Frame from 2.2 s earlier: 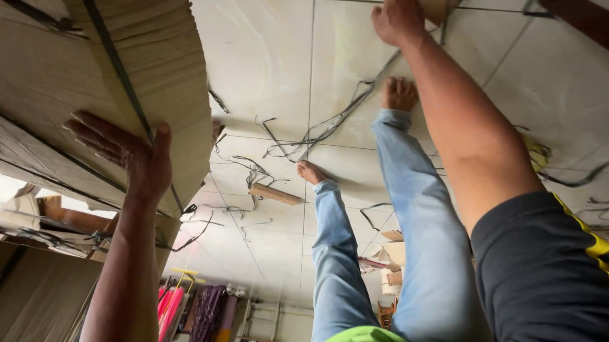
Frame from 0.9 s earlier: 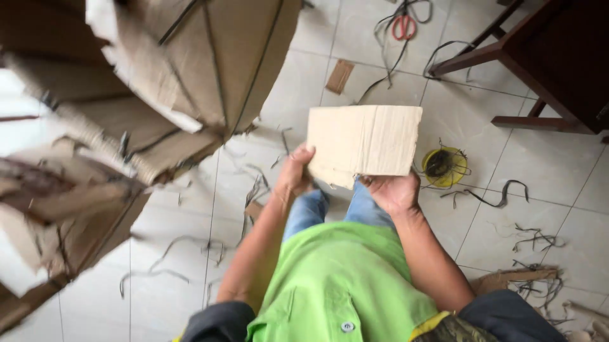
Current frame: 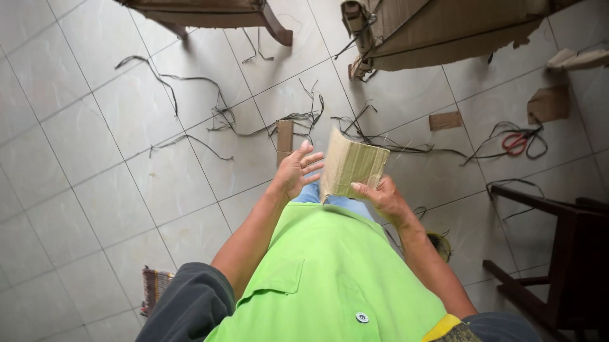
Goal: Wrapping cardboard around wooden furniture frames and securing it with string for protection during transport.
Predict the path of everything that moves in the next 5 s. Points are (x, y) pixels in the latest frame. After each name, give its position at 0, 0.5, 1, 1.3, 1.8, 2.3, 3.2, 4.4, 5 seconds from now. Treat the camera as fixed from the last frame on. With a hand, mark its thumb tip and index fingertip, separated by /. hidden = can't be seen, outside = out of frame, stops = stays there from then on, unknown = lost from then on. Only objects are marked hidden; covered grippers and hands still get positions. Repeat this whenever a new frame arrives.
small rectangular cardboard piece: (352, 168) (288, 132) (235, 69) (230, 34) outside outside outside outside outside
left hand: (307, 142)/(313, 149) (259, 125)/(272, 124) (199, 85)/(214, 84) (207, 61)/(218, 60) outside outside outside outside outside
right hand: (344, 182)/(344, 184) (290, 166)/(289, 150) (260, 98)/(264, 93) (241, 42)/(248, 33) outside outside outside outside outside

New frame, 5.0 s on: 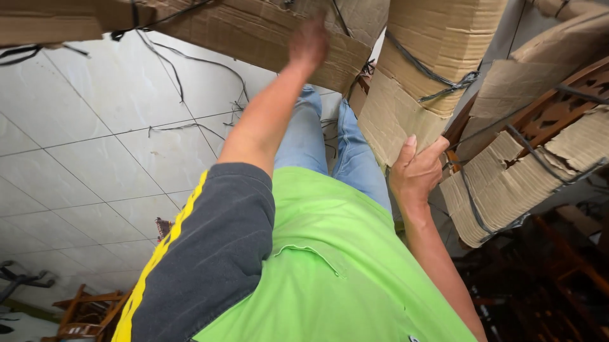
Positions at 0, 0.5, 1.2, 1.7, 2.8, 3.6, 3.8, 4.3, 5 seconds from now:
small rectangular cardboard piece: (400, 119) (399, 120) (407, 117) (409, 113) (409, 118) (407, 113) (411, 112) (390, 106) (402, 113)
black plastic string: hidden hidden (384, 104) (385, 116) (391, 107) (412, 136) (415, 136) (395, 108) (386, 109)
right hand: (415, 138)/(430, 141) (413, 139)/(427, 140) (416, 137)/(430, 136) (417, 133)/(431, 133) (410, 132)/(435, 134) (424, 148)/(438, 123) (405, 156)/(443, 121) (411, 136)/(436, 124) (421, 133)/(458, 115)

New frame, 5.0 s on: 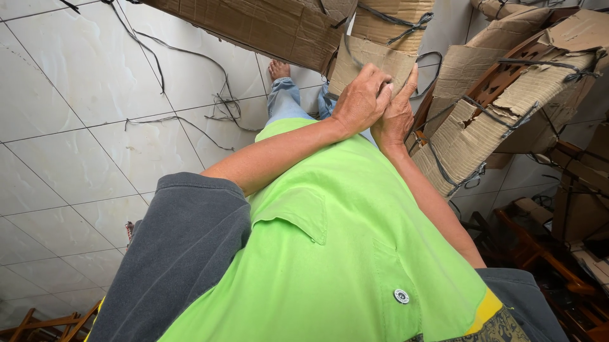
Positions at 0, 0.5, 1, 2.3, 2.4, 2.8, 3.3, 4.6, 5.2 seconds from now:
small rectangular cardboard piece: (371, 65) (385, 71) (382, 80) (377, 75) (377, 76) (373, 70) (377, 78) (378, 79) (320, 108)
black plastic string: (357, 61) (385, 91) (374, 94) (364, 97) (364, 98) (362, 96) (369, 101) (372, 97) (300, 102)
left hand: (391, 86)/(391, 85) (377, 63)/(361, 54) (349, 61)/(334, 64) (341, 49)/(342, 56) (342, 49)/(344, 56) (338, 52)/(340, 59) (346, 53)/(343, 54) (353, 44)/(348, 41) (338, 47)/(332, 44)
right hand: (389, 87)/(419, 67) (396, 85)/(418, 67) (392, 89)/(414, 70) (384, 90)/(413, 75) (385, 90)/(413, 74) (384, 88)/(413, 70) (393, 101)/(412, 76) (392, 94)/(407, 78) (399, 93)/(401, 78)

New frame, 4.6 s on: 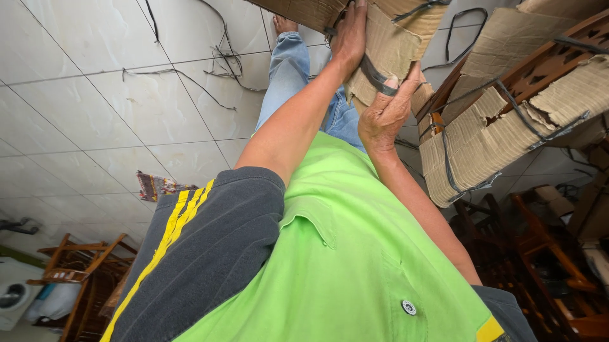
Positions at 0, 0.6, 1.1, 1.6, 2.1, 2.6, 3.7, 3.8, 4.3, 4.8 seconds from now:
small rectangular cardboard piece: (385, 55) (313, 81) (283, 83) (304, 76) (340, 72) (366, 76) (378, 63) (380, 48) (372, 70) (369, 68)
black plastic string: (375, 78) (293, 74) (351, 33) (357, 52) (391, 67) (398, 104) (362, 50) (364, 62) (375, 69) (374, 67)
left hand: (361, 3)/outside (344, 4)/outside (335, 16)/(331, 13) (335, 16)/(330, 13) (351, 24)/(346, 32) (370, 30)/(364, 44) (366, 85)/(377, 74) (383, 89)/(393, 80) (432, 96)/(458, 80) (478, 86)/(465, 75)
right hand: (394, 83)/(417, 62) (408, 77)/(414, 56) (366, 37)/(366, 51) (378, 59)/(374, 61) (401, 79)/(399, 71) (395, 109)/(389, 100) (399, 96)/(386, 68) (396, 97)/(389, 81) (401, 96)/(405, 97) (405, 85)/(412, 82)

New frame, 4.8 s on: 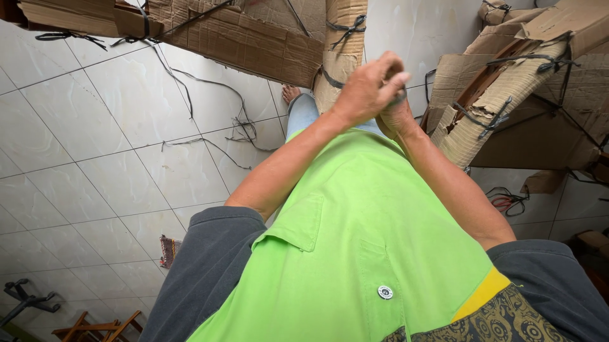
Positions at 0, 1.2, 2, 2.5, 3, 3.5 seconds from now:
small rectangular cardboard piece: (332, 85) (339, 87) (337, 91) (340, 89) (341, 88) (346, 87)
black plastic string: (332, 81) (382, 110) (363, 77) (373, 93) (377, 66) (364, 82)
left hand: (406, 77)/(397, 73) (365, 86)/(366, 86) (376, 90)/(364, 94) (364, 86)/(375, 68) (361, 82)/(371, 59) (352, 92)/(348, 76)
right hand: (363, 95)/(367, 92) (403, 127)/(403, 131) (391, 77)/(391, 52) (367, 96)/(366, 80) (374, 84)/(375, 91) (377, 87)/(373, 80)

